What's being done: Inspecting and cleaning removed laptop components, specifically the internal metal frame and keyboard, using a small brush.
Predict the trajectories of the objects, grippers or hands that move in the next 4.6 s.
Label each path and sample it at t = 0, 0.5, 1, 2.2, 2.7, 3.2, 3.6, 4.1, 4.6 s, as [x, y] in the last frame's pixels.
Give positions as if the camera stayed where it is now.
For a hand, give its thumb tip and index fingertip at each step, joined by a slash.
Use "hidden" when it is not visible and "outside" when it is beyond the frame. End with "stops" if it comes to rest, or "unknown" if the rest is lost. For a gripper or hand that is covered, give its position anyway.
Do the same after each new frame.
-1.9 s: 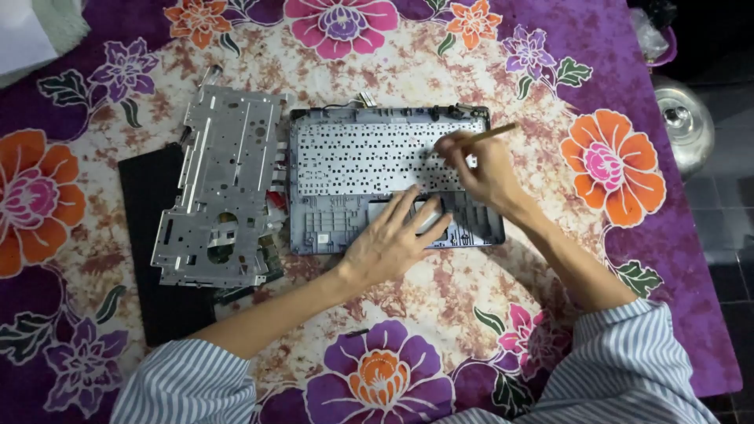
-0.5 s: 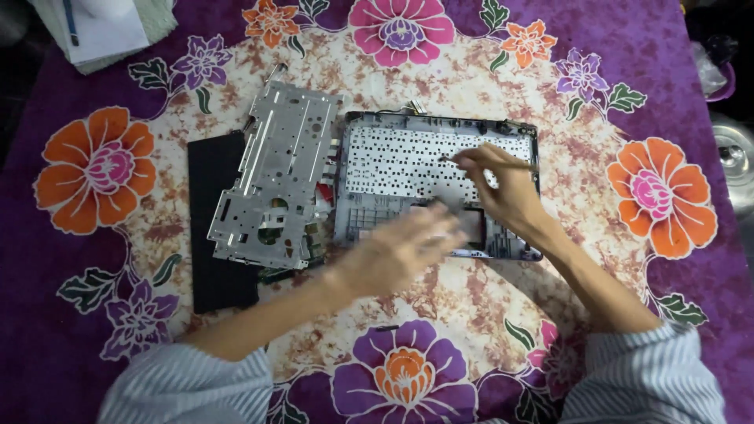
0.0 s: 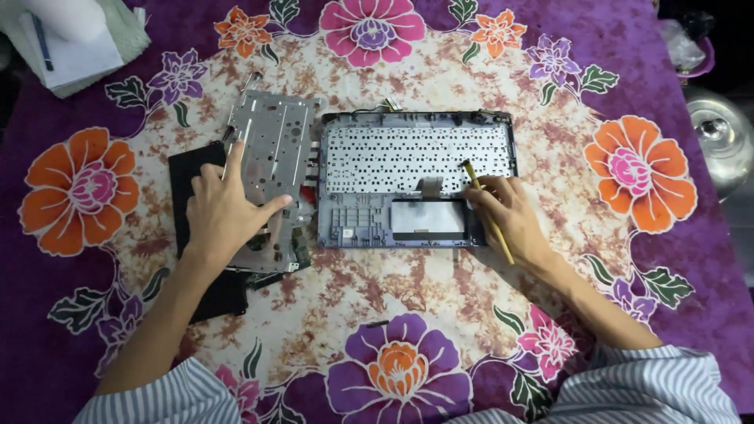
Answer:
silver metal frame plate: [269, 177] [239, 152] [375, 162] [415, 152] [415, 150] stops
small wooden-handled brush: [489, 212] [489, 213] [492, 215] [443, 151] [390, 182] [399, 174] [405, 176] [426, 186] [497, 169]
left hand: [287, 201]/[237, 144] [214, 137]/[215, 123] [339, 142]/[354, 131] [383, 133]/[393, 119] [383, 130]/[391, 119] [381, 129]/[387, 118] stops
right hand: [475, 201]/[466, 195] [478, 203]/[464, 193] [475, 202]/[468, 192] [415, 155]/[408, 152] [363, 189]/[354, 194] [368, 171]/[359, 169] [377, 179]/[369, 179] [402, 199]/[393, 209] [465, 163]/[454, 165]

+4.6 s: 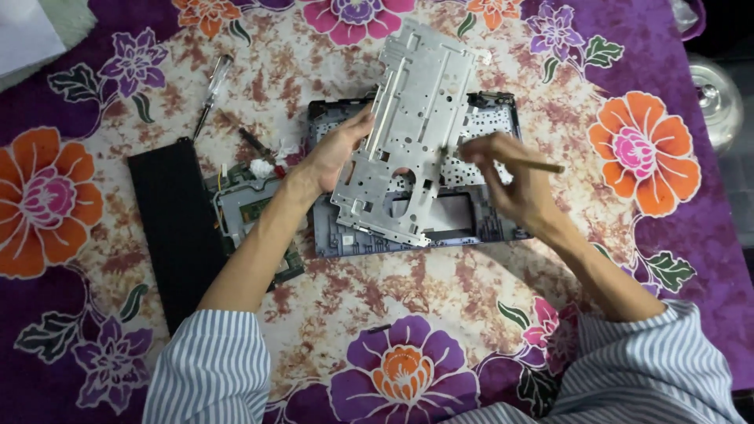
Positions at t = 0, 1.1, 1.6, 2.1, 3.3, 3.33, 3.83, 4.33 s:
silver metal frame plate: [409, 132] [414, 162] [414, 173] [408, 176] [404, 178] [403, 177] [407, 181] [408, 183]
small wooden-handled brush: [507, 160] [550, 129] [564, 131] [579, 114] [561, 92] [555, 92] [516, 93] [507, 62]
left hand: [372, 117]/[375, 100] [394, 150]/[409, 130] [375, 150]/[383, 142] [381, 152]/[382, 140] [381, 153]/[381, 144] [381, 154]/[382, 146] [382, 154]/[388, 146] [383, 155]/[388, 152]
right hand: [471, 154]/[460, 157] [513, 136]/[497, 149] [522, 132]/[509, 141] [549, 107]/[533, 117] [517, 95]/[504, 104] [517, 94]/[505, 103] [474, 104]/[465, 114] [477, 68]/[463, 77]

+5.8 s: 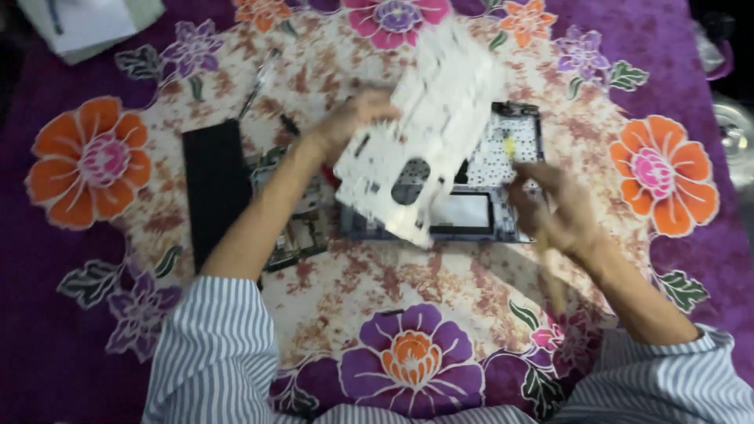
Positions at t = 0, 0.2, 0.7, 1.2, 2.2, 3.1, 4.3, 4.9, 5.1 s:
silver metal frame plate: [418, 130] [371, 72] [309, 59] [347, 61] [410, 131] [437, 172] [444, 172] [443, 169] [447, 183]
small wooden-handled brush: [536, 226] [394, 232] [295, 246] [320, 261] stops
crumpled white tissue: [299, 150] [299, 150] [299, 150] hidden hidden hidden hidden [439, 177] [486, 114]
left hand: [406, 117]/[407, 103] [351, 41]/[356, 48] [291, 26]/[287, 32] [315, 24]/[316, 10] [394, 117]/[391, 98] [416, 143]/[420, 124] [421, 176]/[420, 148] [417, 180]/[415, 159] [423, 188]/[423, 163]
right hand: [513, 164]/[526, 188] [406, 222]/[383, 222] [311, 233]/[280, 227] [311, 155]/[283, 141] [421, 139]/[416, 140] [449, 134]/[445, 131] [492, 126]/[485, 119] [449, 182]/[442, 181] [493, 127]/[485, 130]

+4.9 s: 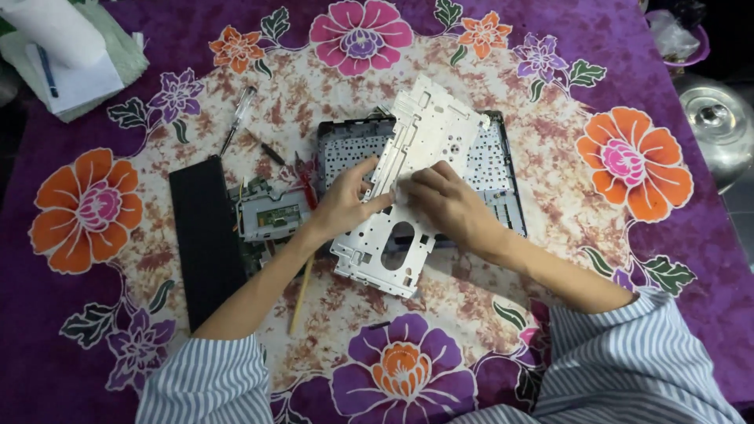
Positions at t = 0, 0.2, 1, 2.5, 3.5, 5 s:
silver metal frame plate: [409, 180] [413, 193] [427, 198] [408, 162] [413, 140] [409, 120]
crumpled white tissue: [403, 188] [442, 124] [445, 90] [437, 166] [417, 187] [420, 227]
left hand: [384, 193]/[382, 174] [390, 200]/[389, 177] [395, 206]/[392, 183] [381, 175]/[365, 147] [392, 156]/[366, 126] [388, 135]/[361, 107]
right hand: [410, 192]/[404, 192] [447, 136]/[441, 139] [450, 98]/[444, 94] [444, 175]/[427, 152] [427, 196]/[409, 187] [446, 237]/[423, 238]

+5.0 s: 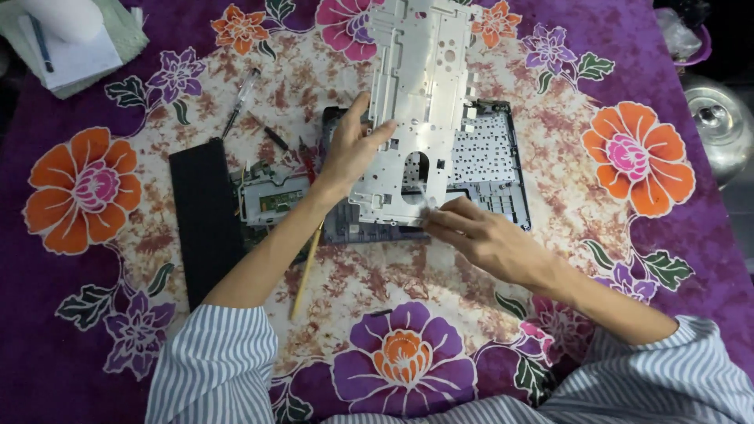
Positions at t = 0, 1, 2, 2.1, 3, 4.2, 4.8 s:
silver metal frame plate: [416, 108] [388, 118] [429, 126] [420, 124] [449, 133] [461, 161] [443, 142]
crumpled white tissue: [426, 217] hidden [417, 149] [399, 173] [399, 138] [402, 127] [383, 181]
left hand: [395, 122]/[367, 94] [307, 82]/[364, 86] [354, 161]/[359, 154] [349, 161]/[354, 156] [357, 153]/[369, 154] [387, 189]/[389, 174] [359, 160]/[363, 161]
right hand: [452, 227]/[429, 228] [501, 162]/[487, 156] [417, 155]/[409, 157] [411, 173]/[400, 179] [399, 152]/[395, 151] [404, 140]/[395, 141] [384, 189]/[375, 194]

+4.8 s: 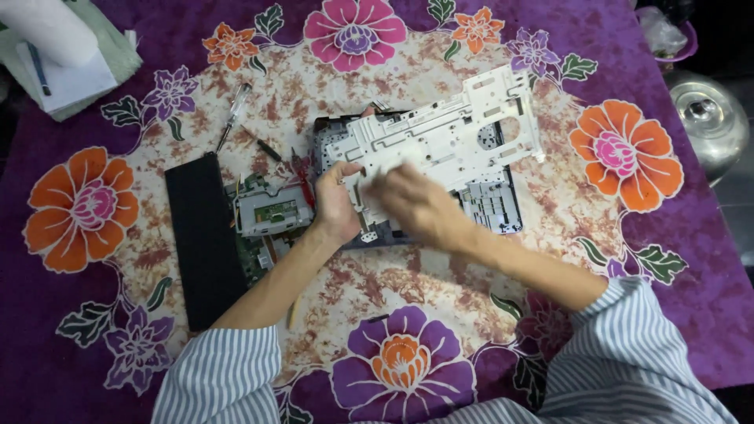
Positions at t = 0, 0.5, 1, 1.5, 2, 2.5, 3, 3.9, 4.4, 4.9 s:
silver metal frame plate: [434, 147] [410, 161] [405, 158] [403, 155] [410, 135] [337, 93] [327, 93] [417, 151] [406, 170] [409, 165]
crumpled white tissue: [371, 188] [418, 157] [480, 96] [474, 125] [486, 135] [387, 232] [270, 253] [266, 241] stops
left hand: [352, 167]/[356, 168] [335, 155]/[333, 153] [325, 178]/[330, 177] [331, 168]/[335, 166] [328, 159]/[333, 155] [261, 132]/[268, 116] [249, 130]/[260, 114] [307, 159]/[335, 116] [363, 211]/[368, 237] [383, 192]/[395, 208]
right hand: [375, 196]/[367, 201] [433, 159]/[419, 158] [481, 101]/[478, 95] [483, 131]/[469, 125] [497, 136]/[487, 131] [408, 224]/[395, 221] [303, 263]/[286, 245] [516, 183]/[527, 190] [513, 187]/[506, 173] [519, 147]/[499, 147]

